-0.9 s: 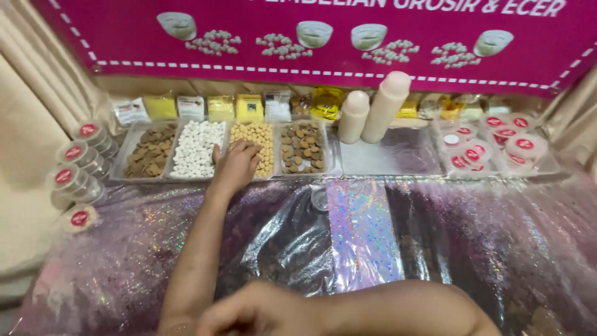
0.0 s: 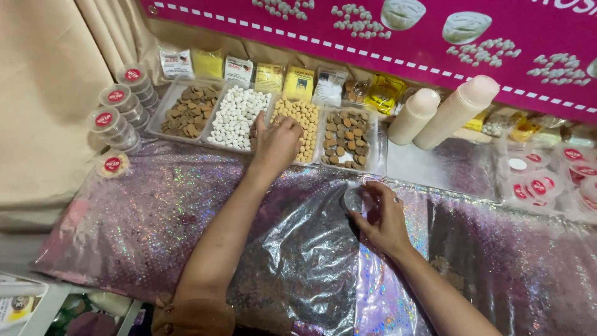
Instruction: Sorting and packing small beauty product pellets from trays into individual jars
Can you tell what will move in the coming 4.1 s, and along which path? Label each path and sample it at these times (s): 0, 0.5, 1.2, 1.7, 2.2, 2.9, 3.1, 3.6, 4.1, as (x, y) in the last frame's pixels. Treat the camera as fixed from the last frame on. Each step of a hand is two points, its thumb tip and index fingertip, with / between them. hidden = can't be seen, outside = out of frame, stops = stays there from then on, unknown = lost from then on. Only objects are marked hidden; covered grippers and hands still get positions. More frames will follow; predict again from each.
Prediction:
small clear plastic jar: (354, 199) (363, 199) (366, 198) (361, 197) (360, 195) (359, 196) (357, 196) (356, 195) (366, 200)
left hand: (300, 144)/(300, 139) (356, 193)/(355, 188) (360, 199)/(355, 196) (350, 185)/(352, 184) (284, 145)/(290, 142) (277, 143)/(284, 138) (283, 145)/(281, 134) (354, 181)/(352, 174) (365, 203)/(365, 196)

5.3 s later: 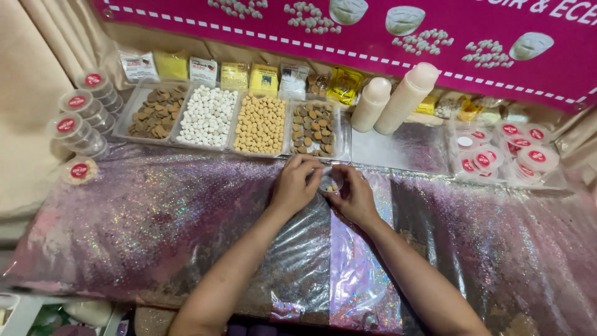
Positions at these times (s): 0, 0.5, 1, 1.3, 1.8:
small clear plastic jar: (329, 183) (363, 149) (359, 149) stops
left hand: (320, 172)/(322, 169) (274, 125)/(275, 119) (262, 136)/(264, 129) (264, 136)/(266, 129) (267, 133)/(263, 131)
right hand: (326, 196)/(334, 168) (353, 167)/(364, 143) (349, 159)/(367, 136) stops

